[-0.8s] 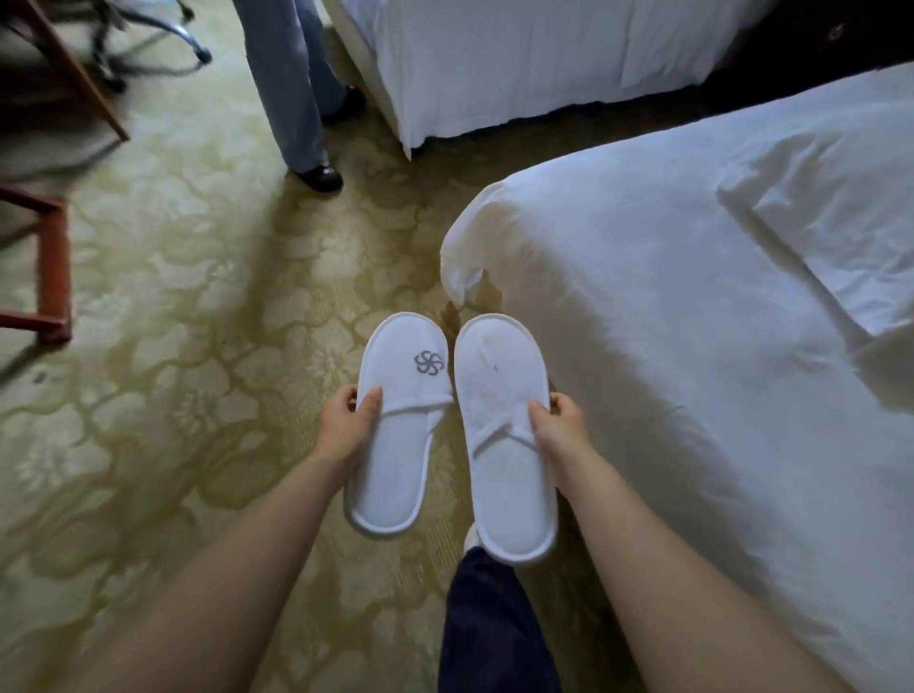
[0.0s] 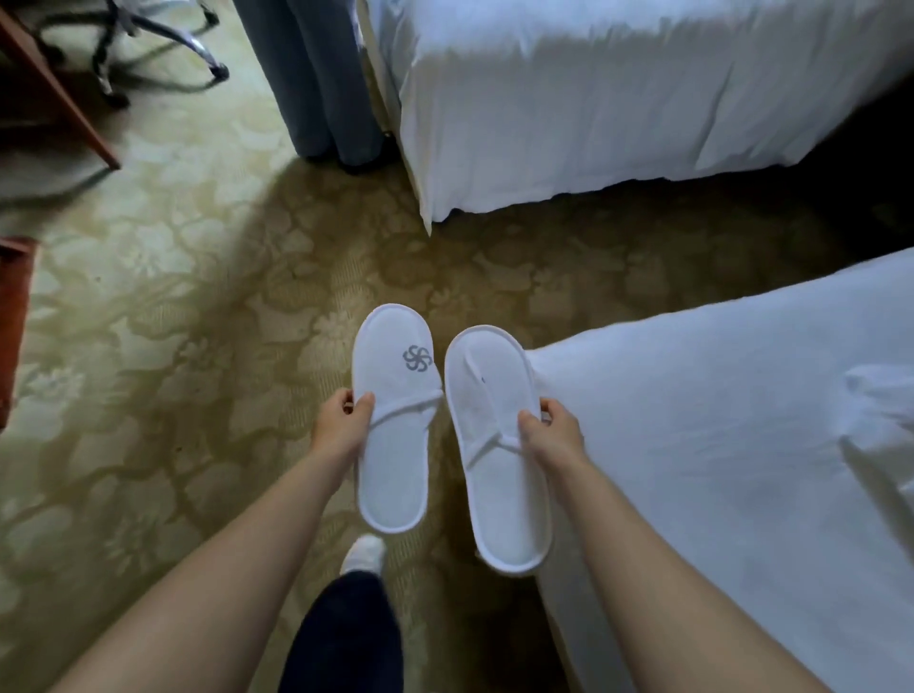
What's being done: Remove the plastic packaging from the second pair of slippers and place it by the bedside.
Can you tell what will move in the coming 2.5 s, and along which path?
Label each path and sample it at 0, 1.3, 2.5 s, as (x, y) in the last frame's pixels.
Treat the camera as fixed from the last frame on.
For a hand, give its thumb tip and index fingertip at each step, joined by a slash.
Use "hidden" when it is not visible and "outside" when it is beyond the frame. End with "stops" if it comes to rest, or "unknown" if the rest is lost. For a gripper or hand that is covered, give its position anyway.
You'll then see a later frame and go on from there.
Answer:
white slipper with flower logo: (394, 417) (460, 310) (473, 344)
plain white thong slipper: (497, 446) (511, 309) (505, 334)
left hand: (368, 392)/(373, 403) (449, 308)/(447, 308) (465, 347)/(458, 352)
right hand: (525, 409)/(526, 404) (520, 294)/(524, 289) (511, 344)/(515, 339)

